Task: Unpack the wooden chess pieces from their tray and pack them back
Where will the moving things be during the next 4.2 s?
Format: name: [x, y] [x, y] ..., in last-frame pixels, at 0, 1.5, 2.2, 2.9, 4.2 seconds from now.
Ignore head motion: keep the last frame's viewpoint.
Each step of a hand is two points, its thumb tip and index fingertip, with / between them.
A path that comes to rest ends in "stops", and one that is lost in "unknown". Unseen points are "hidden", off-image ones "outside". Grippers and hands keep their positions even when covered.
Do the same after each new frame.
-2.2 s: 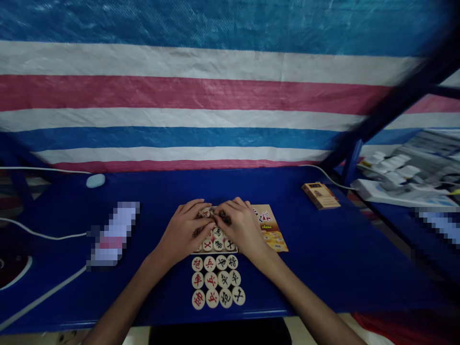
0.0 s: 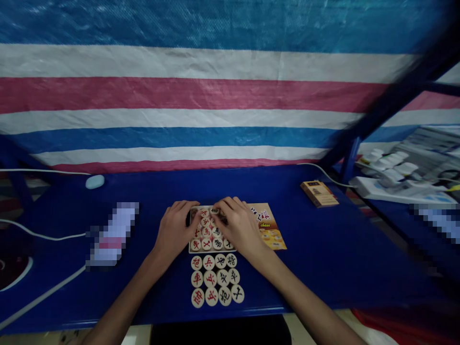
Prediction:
wooden chess piece, red general: [198, 297] [198, 297] [198, 297] [191, 302] [204, 244]
wooden chess piece, black advisor: [237, 294] [237, 294] [237, 294] [243, 291] [223, 245]
left hand: [199, 213]/[201, 206] [193, 212]/[197, 203] [184, 313]/[195, 303] [191, 300]/[191, 297] [202, 253]/[201, 250]
right hand: [216, 214]/[216, 212] [246, 228]/[236, 215] [248, 307]/[239, 300] [249, 298]/[246, 293] [231, 254]/[230, 249]

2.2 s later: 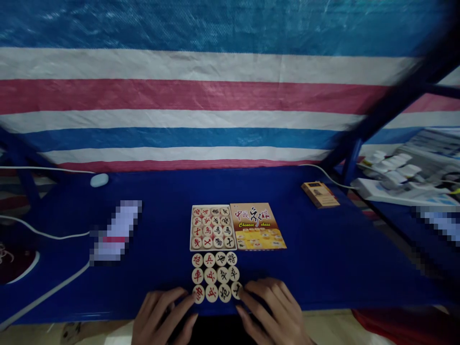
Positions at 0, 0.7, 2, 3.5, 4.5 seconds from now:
wooden chess piece, red general: [198, 294] [191, 296] [205, 242] [196, 243] [196, 243]
wooden chess piece, black advisor: [237, 290] [242, 288] [223, 243] [230, 242] [230, 242]
wooden chess piece, red chariot: [197, 276] [197, 276] [197, 276] [197, 276] [210, 249]
wooden chess piece, black soldier: [234, 273] [234, 273] [234, 273] [234, 273] [223, 251]
left hand: [184, 308]/[195, 299] [192, 295]/[192, 292] [202, 250]/[202, 247] [186, 288]/[201, 277] [207, 257]/[207, 243]
right hand: [247, 303]/[238, 296] [248, 295]/[245, 289] [231, 252]/[230, 247] [242, 288]/[232, 276] [224, 257]/[224, 243]

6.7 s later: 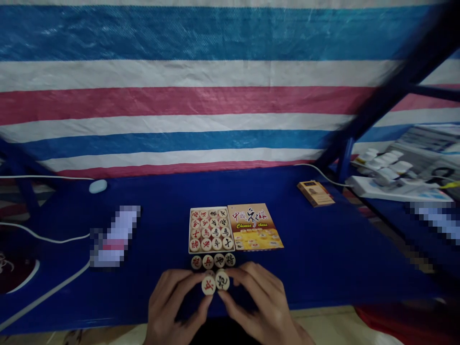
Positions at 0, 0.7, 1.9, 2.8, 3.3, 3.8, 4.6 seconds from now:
wooden chess piece, red soldier: [208, 285] [207, 252] [197, 234] stops
wooden chess piece, black cannon: [222, 281] [219, 254] [226, 232] stops
wooden chess piece, red cannon: [196, 262] [196, 262] [196, 262] [193, 275] [207, 259] [201, 263] [207, 260]
wooden chess piece, black general: [230, 260] [230, 260] [230, 260] [235, 271] [219, 260] [218, 268] [220, 260]
left hand: [203, 289]/[207, 277] [202, 259]/[205, 246] [192, 240]/[195, 226] [190, 282]/[195, 267] [204, 265]/[209, 248] [206, 268]/[208, 255] [205, 268]/[210, 246]
right hand: [228, 290]/[225, 275] [222, 261]/[222, 249] [235, 245]/[224, 229] [241, 281]/[235, 265] [223, 270]/[220, 253] [224, 276]/[218, 260] [226, 271]/[223, 254]

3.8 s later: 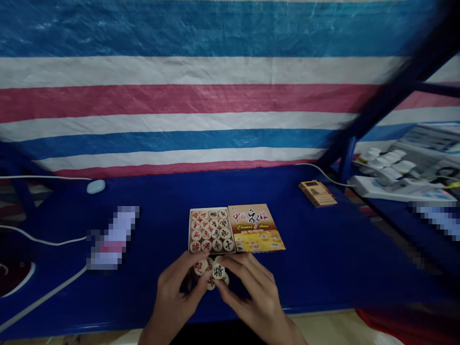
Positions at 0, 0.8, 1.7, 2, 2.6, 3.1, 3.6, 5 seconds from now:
wooden chess piece, red cannon: [201, 266] [207, 263] [206, 260] [205, 258] [205, 235] stops
wooden chess piece, black general: [218, 271] [220, 263] [218, 259] [218, 258] [214, 231] stops
wooden chess piece, red soldier: [211, 283] [211, 283] [211, 283] [211, 283] [211, 283] [211, 283] [211, 283] [209, 262]
wooden chess piece, black soldier: [222, 280] [222, 280] [222, 280] [222, 280] [222, 280] [222, 280] [222, 280] [221, 258]
left hand: [206, 271]/[208, 258] [205, 271]/[210, 248] [204, 267]/[205, 253] [203, 265]/[204, 252] [201, 234]/[205, 223] [203, 234]/[205, 226] [201, 235]/[208, 227] [205, 271]/[211, 252]
right hand: [224, 279]/[218, 263] [226, 274]/[223, 257] [222, 267]/[219, 253] [221, 266]/[219, 251] [221, 236]/[214, 224] [221, 234]/[217, 229] [223, 236]/[216, 231] [226, 267]/[224, 254]

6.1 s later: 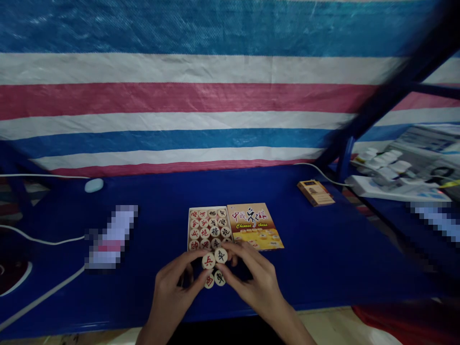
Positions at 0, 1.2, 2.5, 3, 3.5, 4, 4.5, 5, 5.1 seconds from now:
wooden chess piece, red soldier: [208, 261] [195, 223] stops
wooden chess piece, black soldier: [221, 255] [223, 221] stops
wooden chess piece, red elephant: [208, 281] [208, 281] [207, 288] [209, 289] [208, 288] [210, 292] [210, 259] [209, 255] [207, 253]
wooden chess piece, black chariot: [219, 278] [219, 278] [220, 283] [221, 287] [222, 288] [222, 290] [224, 260] [222, 254] [223, 248]
left hand: [205, 268]/[207, 256] [195, 226]/[193, 215] [200, 292]/[205, 280] [204, 294]/[203, 283] [204, 297]/[205, 280] [204, 297]/[206, 284] [203, 266]/[208, 252] [204, 261]/[211, 247] [203, 257]/[208, 244]
right hand: [224, 265]/[222, 246] [226, 223]/[225, 214] [228, 295]/[228, 285] [227, 299]/[238, 299] [225, 299]/[223, 282] [225, 298]/[222, 284] [225, 269]/[224, 256] [225, 262]/[222, 247] [226, 255]/[224, 241]

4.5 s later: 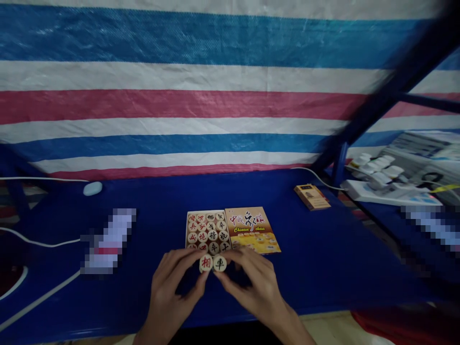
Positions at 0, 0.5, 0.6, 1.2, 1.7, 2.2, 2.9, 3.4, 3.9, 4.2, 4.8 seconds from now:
wooden chess piece, red elephant: [206, 263] [205, 259] [204, 257] [202, 223] stops
wooden chess piece, black chariot: [220, 264] [218, 258] [219, 252] [211, 223] stops
wooden chess piece, red soldier: [204, 267] [204, 267] [204, 267] [204, 267] [204, 267] [204, 267] [206, 262] [205, 259] [205, 260] [204, 258] [192, 217]
wooden chess piece, black soldier: [216, 265] [216, 265] [216, 265] [216, 265] [216, 265] [216, 265] [218, 261] [218, 258] [218, 259] [219, 256] [221, 215]
left hand: [199, 270]/[205, 256] [201, 265]/[207, 251] [200, 261]/[205, 248] [199, 229]/[202, 218] [195, 229]/[201, 219] [197, 279]/[197, 265] [201, 268]/[204, 258] [202, 267]/[203, 256] [202, 266]/[203, 256] [201, 263]/[201, 253] [191, 218]/[191, 209]
right hand: [221, 272]/[221, 259] [221, 265]/[219, 251] [223, 258]/[221, 244] [218, 229]/[211, 219] [223, 232]/[212, 223] [230, 281]/[225, 266] [224, 270]/[219, 254] [223, 269]/[217, 250] [223, 270]/[217, 251] [222, 266]/[219, 250] [223, 217]/[221, 209]

